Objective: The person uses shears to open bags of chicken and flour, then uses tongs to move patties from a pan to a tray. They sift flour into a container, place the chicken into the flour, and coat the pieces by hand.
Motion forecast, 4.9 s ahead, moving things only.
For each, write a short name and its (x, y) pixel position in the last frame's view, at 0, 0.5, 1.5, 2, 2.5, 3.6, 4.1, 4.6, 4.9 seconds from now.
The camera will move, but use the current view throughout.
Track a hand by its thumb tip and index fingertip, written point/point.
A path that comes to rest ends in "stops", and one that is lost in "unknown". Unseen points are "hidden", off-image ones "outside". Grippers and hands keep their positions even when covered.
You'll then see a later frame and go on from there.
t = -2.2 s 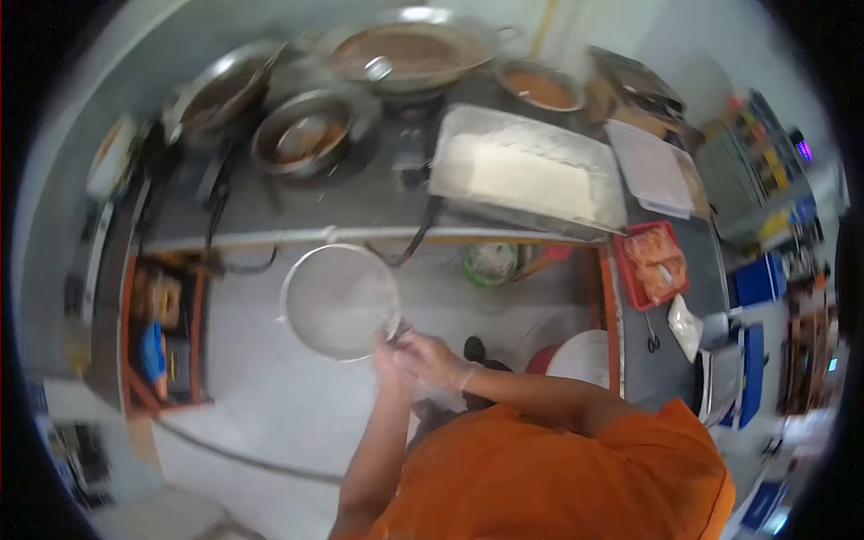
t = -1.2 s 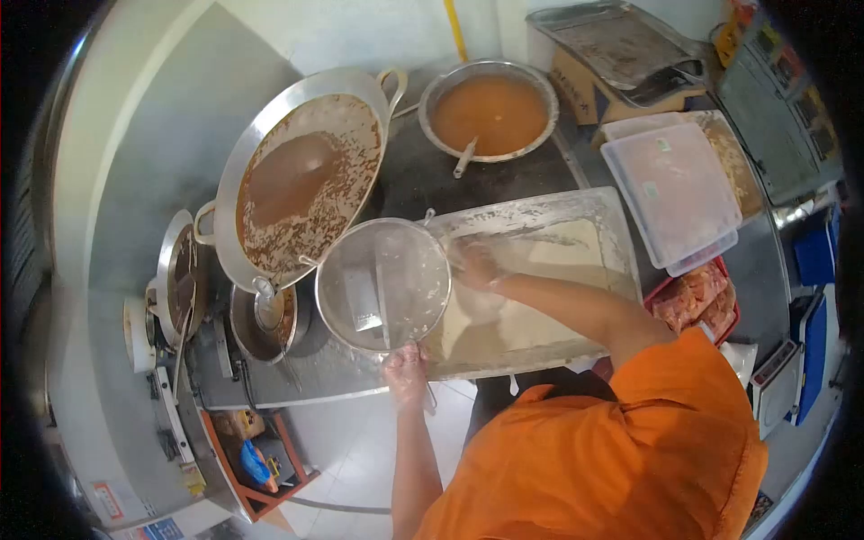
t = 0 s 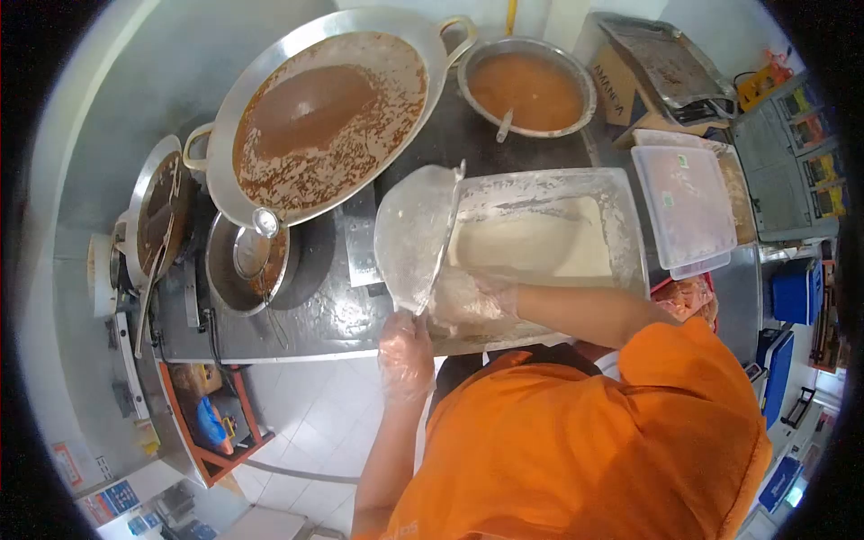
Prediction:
round metal mesh sieve: (419, 240) (474, 255) (442, 244) (445, 243) (428, 270) (436, 248) (441, 242) (443, 244) (433, 267)
left hand: (423, 317)/(417, 324) (458, 315)/(450, 325) (440, 311)/(437, 328) (441, 313)/(435, 326) (423, 346)/(416, 351) (435, 313)/(433, 323) (438, 310)/(431, 322) (437, 313)/(431, 321) (426, 345)/(421, 347)
right hand: (447, 316)/(441, 317) (550, 233)/(548, 229) (459, 306)/(459, 303) (435, 327)/(430, 332) (529, 254)/(508, 251) (488, 288)/(486, 268) (450, 305)/(446, 295) (433, 315)/(426, 319) (488, 258)/(467, 268)

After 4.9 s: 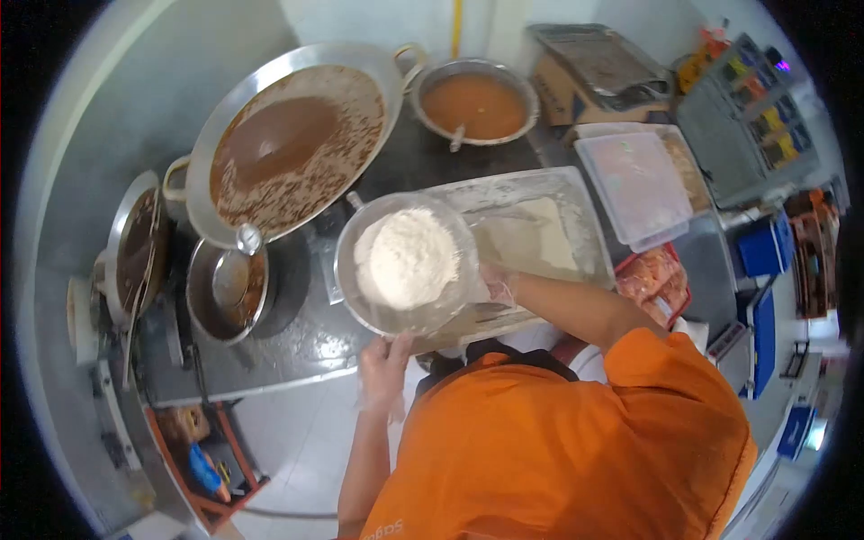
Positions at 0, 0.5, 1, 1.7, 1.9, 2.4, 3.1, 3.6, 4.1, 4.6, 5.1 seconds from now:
round metal mesh sieve: (406, 265) (472, 269) (481, 257) (519, 232) (513, 230) (527, 251) (523, 242) (522, 236) (498, 247) (536, 238) (524, 242)
left hand: (409, 337)/(405, 342) (453, 320)/(445, 319) (477, 304)/(480, 318) (497, 353)/(491, 352) (385, 410)/(388, 406) (314, 456)/(315, 462) (295, 435)/(300, 436) (317, 459)/(306, 451) (290, 426)/(295, 427) (393, 283)/(405, 260) (514, 257)/(495, 225)
right hand: (456, 257)/(438, 269) (499, 236)/(500, 245) (552, 246)/(535, 248) (535, 279)/(527, 288) (528, 268)/(530, 279) (518, 295)/(524, 295) (513, 290)/(521, 288) (511, 283)/(513, 283) (502, 294)/(508, 294) (527, 297)/(526, 299) (541, 291)/(539, 295)

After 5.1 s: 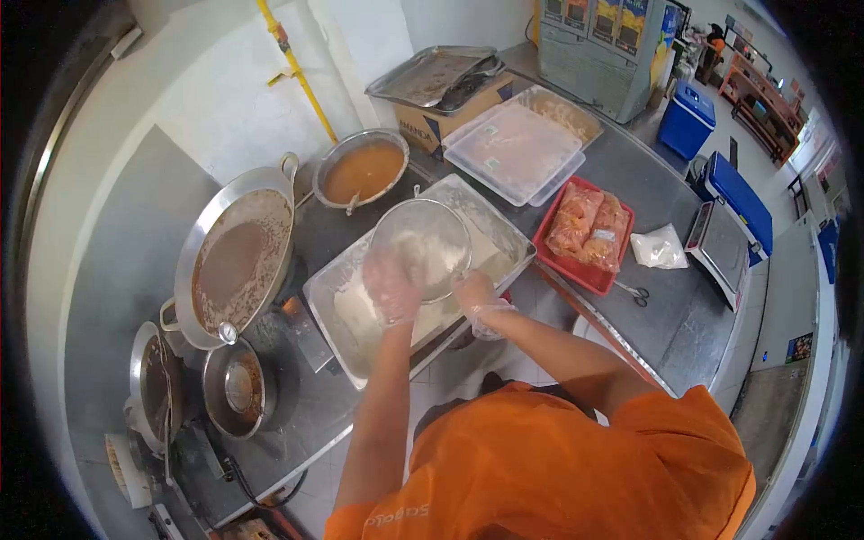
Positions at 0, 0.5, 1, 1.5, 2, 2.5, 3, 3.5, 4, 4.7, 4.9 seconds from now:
round metal mesh sieve: (420, 250) (405, 266) (410, 265) (403, 258) (434, 235) (424, 251) (414, 253) (424, 250) (425, 256) (535, 367) (484, 342)
left hand: (413, 264)/(383, 248) (428, 272)/(416, 250) (419, 260)/(412, 238) (432, 256)/(424, 238) (432, 264)/(426, 246) (429, 261)/(421, 250) (437, 255)/(433, 238) (354, 268)/(384, 260) (356, 277)/(379, 272) (406, 477)/(407, 470) (445, 491)/(445, 489)
right hand: (454, 280)/(460, 285) (441, 278)/(446, 282) (438, 288)/(447, 291) (438, 277)/(449, 279) (454, 271)/(461, 275) (450, 281)/(457, 284) (453, 275)/(459, 278) (457, 273)/(465, 281) (458, 289)/(463, 288) (575, 367)/(575, 365) (517, 358)/(517, 354)

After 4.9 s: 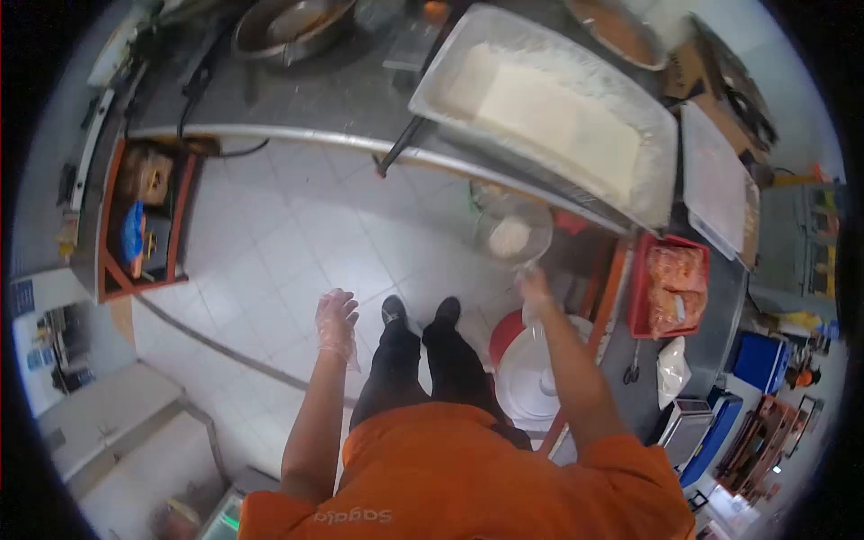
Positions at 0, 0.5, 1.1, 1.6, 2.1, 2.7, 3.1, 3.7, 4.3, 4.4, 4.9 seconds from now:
round metal mesh sieve: (513, 231) (501, 194) (496, 193) (502, 201) stops
black-handled kitchen shears: (633, 364) (633, 364) (633, 364) (633, 364) (633, 365) (634, 434) (646, 412) (654, 417) (649, 418) (652, 422) (655, 438)
clear plastic flour bag: (671, 371) (671, 371) (671, 371) (671, 371) (671, 371) (673, 384) (652, 402) (651, 402) (650, 406) stops
left hand: (337, 292)/(338, 290) (338, 375)/(338, 375) (345, 393)/(342, 391) (318, 325)/(317, 318) (657, 383)/(652, 372) (681, 378)/(683, 374) (664, 396)/(665, 389) (660, 402)/(660, 395) (646, 415)/(646, 414) (646, 414)/(646, 413) (661, 425)/(662, 420)
right hand: (521, 275)/(523, 272) (510, 238)/(514, 237) (506, 201)/(516, 194) (584, 363)/(582, 363) (637, 395)/(637, 392) (636, 441)/(636, 438) (649, 422)/(643, 415) (654, 422)/(650, 416) (646, 416)/(648, 410) (650, 420)/(650, 414) (649, 433)/(643, 432)

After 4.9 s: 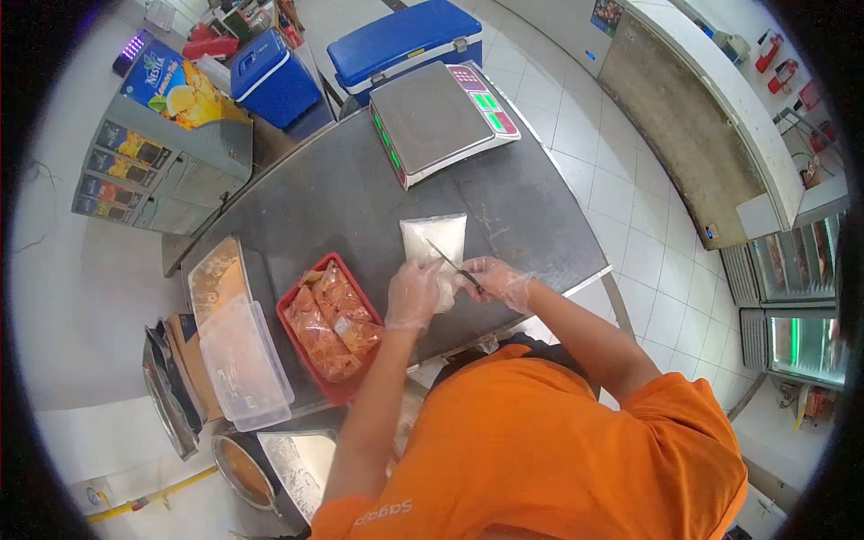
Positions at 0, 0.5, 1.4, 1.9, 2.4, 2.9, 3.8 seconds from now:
black-handled kitchen shears: (456, 267) (502, 229) (515, 253) (522, 267) hidden hidden hidden
clear plastic flour bag: (433, 256) (435, 260) (428, 265) (431, 268) (319, 436) (336, 501) (339, 482)
left hand: (438, 274)/(433, 273) (432, 267)/(425, 265) (405, 273)/(410, 272) (396, 287)/(399, 283) (299, 480)/(298, 479) (338, 518)/(343, 509) (331, 523)/(335, 519)
right hand: (457, 278)/(463, 281) (503, 260)/(500, 257) (454, 261)/(452, 257) (470, 260)/(458, 258) (329, 423)/(326, 420) (297, 513)/(305, 511) (341, 460)/(341, 454)

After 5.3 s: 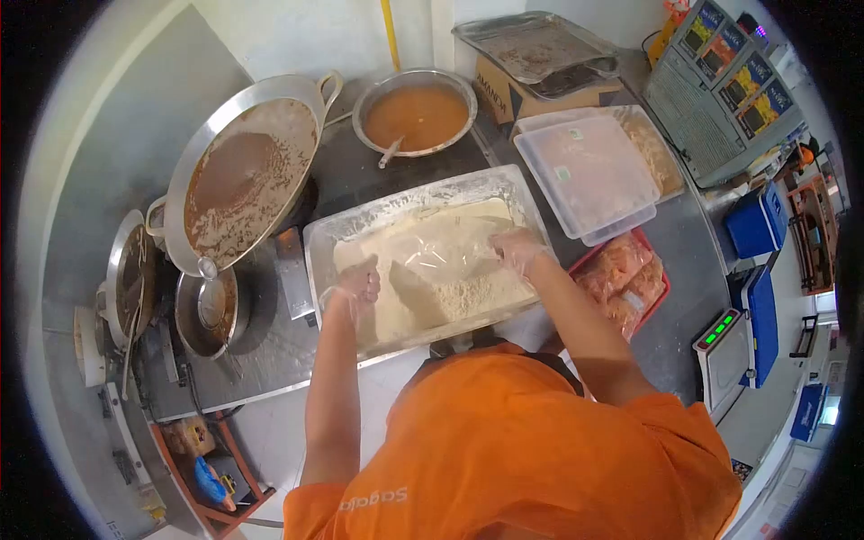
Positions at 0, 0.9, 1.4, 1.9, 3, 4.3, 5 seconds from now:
clear plastic flour bag: (435, 256) (438, 254) (436, 271) (435, 266) (421, 259) (714, 361) (699, 366)
left hand: (369, 252)/(373, 273) (386, 247)/(390, 258) (395, 304)/(387, 305) (391, 304)/(383, 303) (381, 306)/(375, 293) (610, 361)/(604, 346) (622, 386)/(620, 376)
right hand: (491, 249)/(493, 246) (490, 254)/(491, 255) (489, 259)/(488, 255) (483, 221)/(482, 226) (473, 218)/(481, 218) (721, 414)/(722, 413) (669, 395)/(672, 385)

